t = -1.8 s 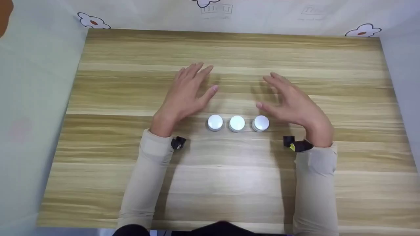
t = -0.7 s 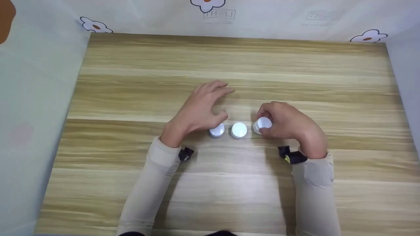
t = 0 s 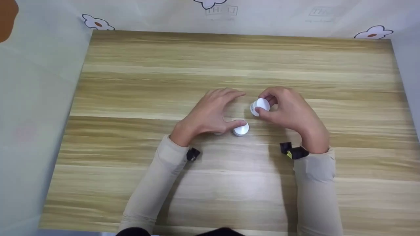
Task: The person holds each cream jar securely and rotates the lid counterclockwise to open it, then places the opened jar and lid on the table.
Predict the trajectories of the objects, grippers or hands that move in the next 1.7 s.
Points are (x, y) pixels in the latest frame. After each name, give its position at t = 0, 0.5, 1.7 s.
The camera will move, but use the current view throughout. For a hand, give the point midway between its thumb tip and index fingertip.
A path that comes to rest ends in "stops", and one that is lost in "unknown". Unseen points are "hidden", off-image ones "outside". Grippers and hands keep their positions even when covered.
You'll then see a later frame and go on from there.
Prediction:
small white cream jar: (258, 108) (252, 102) (241, 99)
round white jar lid: (262, 106) (257, 100) (246, 97)
right hand: (255, 108) (251, 101) (244, 99)

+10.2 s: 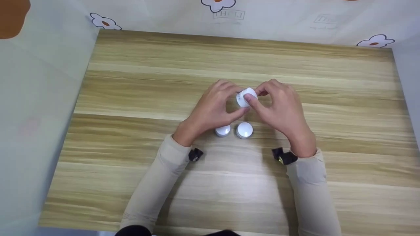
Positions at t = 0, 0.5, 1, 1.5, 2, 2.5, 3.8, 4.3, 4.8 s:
small white cream jar: (243, 99) (244, 100) (244, 99) (243, 98) (243, 98) (243, 99) (236, 98) (233, 101) (230, 100)
left hand: (244, 102) (243, 103) (243, 102) (242, 102) (241, 101) (242, 102) (234, 101) (230, 103) (228, 102)

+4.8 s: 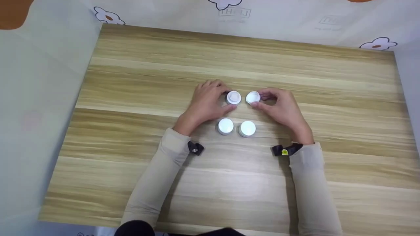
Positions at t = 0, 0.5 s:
small white cream jar: (233, 98) (234, 88)
round white jar lid: (253, 98) (251, 88)
left hand: (231, 100) (231, 91)
right hand: (251, 102) (250, 93)

